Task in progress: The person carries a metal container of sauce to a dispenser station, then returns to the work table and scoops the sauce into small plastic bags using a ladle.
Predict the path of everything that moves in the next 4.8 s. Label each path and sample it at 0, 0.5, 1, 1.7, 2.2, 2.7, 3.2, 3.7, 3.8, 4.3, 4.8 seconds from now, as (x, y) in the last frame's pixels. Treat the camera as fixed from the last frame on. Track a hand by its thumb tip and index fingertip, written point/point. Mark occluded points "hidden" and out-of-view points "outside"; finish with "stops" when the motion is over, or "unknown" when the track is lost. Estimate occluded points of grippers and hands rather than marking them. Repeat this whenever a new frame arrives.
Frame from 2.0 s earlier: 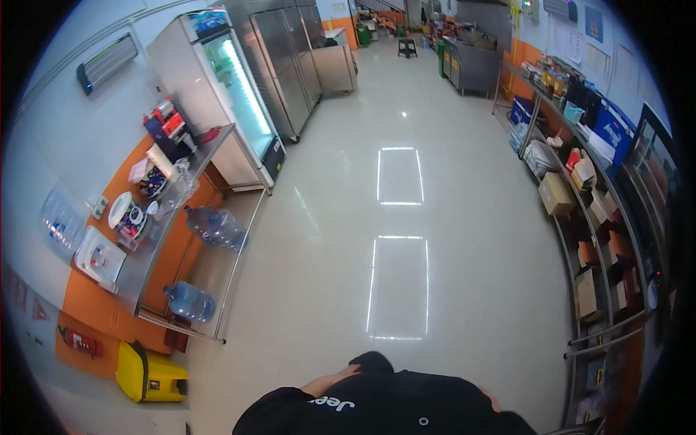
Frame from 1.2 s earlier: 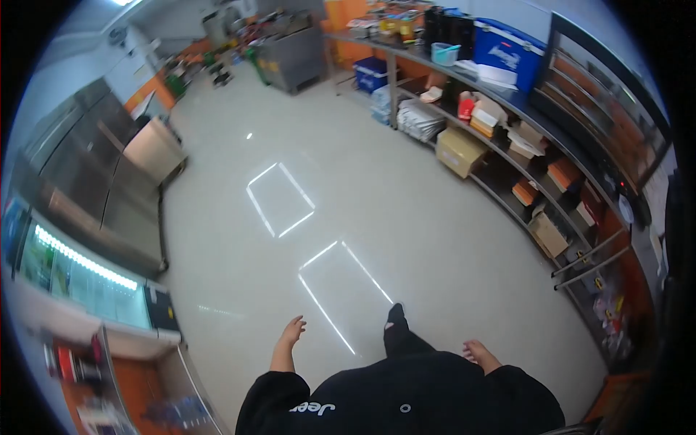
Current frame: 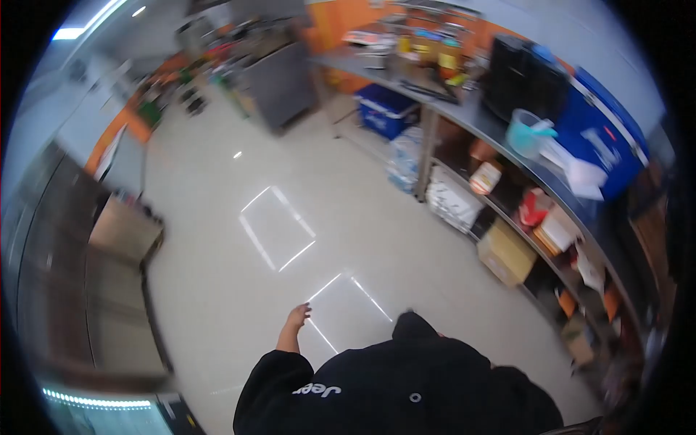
stainless steel sauce pan: hidden hidden (391, 21) (391, 21) (390, 19) (396, 18) (372, 17) (347, 54) (343, 55) (334, 52) (338, 40)
stainless steel pan lid: hidden hidden (391, 17) (391, 17) (390, 16) (399, 16) (376, 13) (351, 50) (358, 52) (362, 56) (348, 31)
small black ladle: hidden hidden hidden hidden hidden hidden hidden hidden (340, 52) (331, 48) (334, 36)
left hand: (305, 304)/(309, 304) (313, 246)/(316, 250) (302, 168)/(304, 177) (343, 122)/(344, 126) (304, 100)/(305, 105) (307, 80)/(308, 82) (322, 44)/(326, 46) (338, 48)/(341, 49) (335, 49)/(338, 50) (326, 48)/(329, 48) (327, 35)/(331, 36)
right hand: (465, 331)/(462, 334) (463, 244)/(461, 249) (432, 180)/(429, 181) (402, 53)/(400, 51) (398, 15)/(402, 16) (403, 12)/(404, 16) (378, 7)/(381, 12) (354, 43)/(360, 48) (362, 44)/(368, 49) (364, 50)/(369, 53) (343, 38)/(344, 34)

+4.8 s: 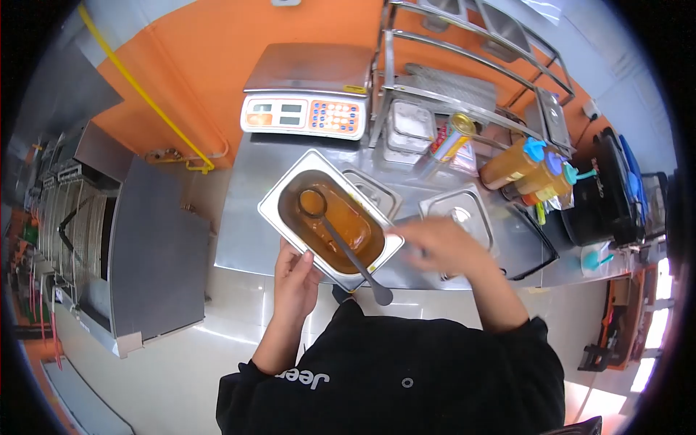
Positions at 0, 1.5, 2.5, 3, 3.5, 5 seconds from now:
stainless steel sauce pan: (331, 221) (552, 425) outside outside outside outside
small black ladle: (343, 244) outside outside outside outside hidden
left hand: (309, 251)/(312, 236) (560, 423)/(558, 423) (569, 433)/(567, 434) outside unknown
right hand: (405, 256)/(385, 228) outside outside outside outside unknown

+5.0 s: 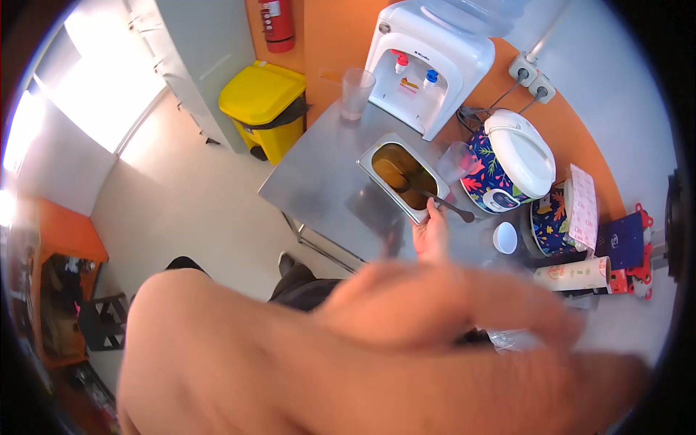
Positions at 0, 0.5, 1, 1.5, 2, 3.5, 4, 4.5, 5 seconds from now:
stainless steel sauce pan: (402, 177) (398, 117) (397, 107) (390, 85) (391, 81) (383, 177) hidden hidden hidden
small black ladle: (431, 197) (418, 138) (412, 130) (406, 108) (409, 99) (399, 196) hidden hidden hidden
translucent plastic cup: (356, 95) (356, 95) (349, 94) (342, 89) (342, 89) (340, 89) (318, 22) outside outside
left hand: (376, 316)/(418, 288) (353, 60)/(364, 44) (339, 105)/(352, 69) (370, 58)/(392, 44) (368, 58)/(390, 52) (337, 98)/(349, 57) (321, 60)/outside outside outside
right hand: (432, 197)/(431, 190) (417, 140)/(419, 139) (410, 126)/(413, 129) (404, 102)/(406, 106) (409, 96)/(412, 102) (401, 202)/(408, 203) (398, 178)/(409, 159) (405, 182)/(413, 171) (413, 175)/(416, 167)

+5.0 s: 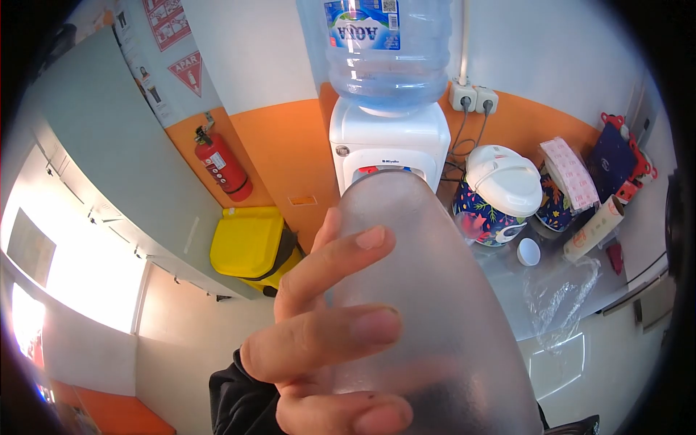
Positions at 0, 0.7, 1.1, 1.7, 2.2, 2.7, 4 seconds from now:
translucent plastic cup: (424, 310) (420, 313) (412, 312) (388, 310) (319, 283) (341, 315) (344, 316)
left hand: (455, 364)/(405, 391) (425, 411)/(398, 423) (433, 393)/(393, 398) (421, 371)/(382, 327) (343, 311)/(326, 268) (356, 331)/(337, 299) (329, 328)/(333, 301)
right hand: (445, 283)/(443, 272) (447, 286)/(445, 277) (445, 287)/(443, 280) (451, 284)/(449, 275) (456, 290)/(453, 283) (459, 283)/(458, 273) (460, 280)/(455, 273)

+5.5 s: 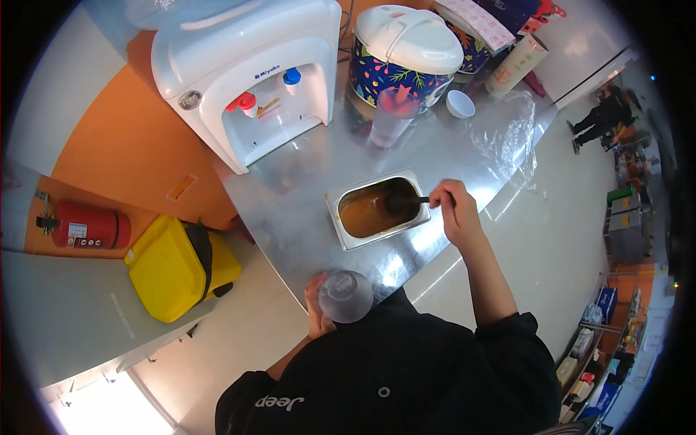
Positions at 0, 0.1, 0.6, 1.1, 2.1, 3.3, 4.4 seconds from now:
stainless steel sauce pan: (378, 209) (378, 209) (378, 209) (365, 202) (283, 152) (392, 207) (396, 214)
small black ladle: (418, 200) (414, 197) (411, 199) (383, 178) (322, 121) (418, 206) (432, 206)
left hand: (325, 307)/(323, 274) (325, 307)/(323, 274) (275, 276)/(269, 255) (233, 143)/(228, 106) (227, 151)/(231, 115) (197, 326)/(173, 319) (412, 241)/(400, 237)
right hand: (448, 189)/(440, 186) (446, 191)/(439, 188) (440, 183)/(440, 174) (389, 169)/(386, 164) (321, 113)/(322, 114) (448, 197)/(444, 183) (445, 206)/(437, 202)

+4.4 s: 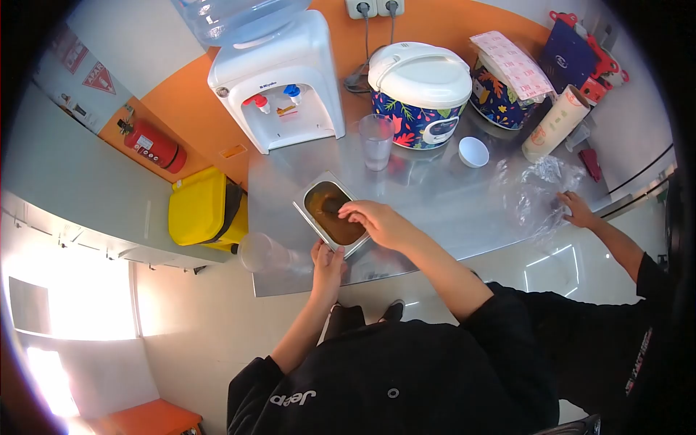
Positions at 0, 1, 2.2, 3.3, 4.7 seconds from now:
stainless steel sauce pan: (332, 215) (334, 221) outside outside (555, 424)
small black ladle: (340, 209) (328, 230) outside outside (556, 434)
left hand: (340, 246)/(337, 240) (327, 254)/(334, 246) outside outside (537, 427)/(538, 423)
right hand: (357, 216)/(346, 207) (345, 247)/(337, 238) outside outside outside

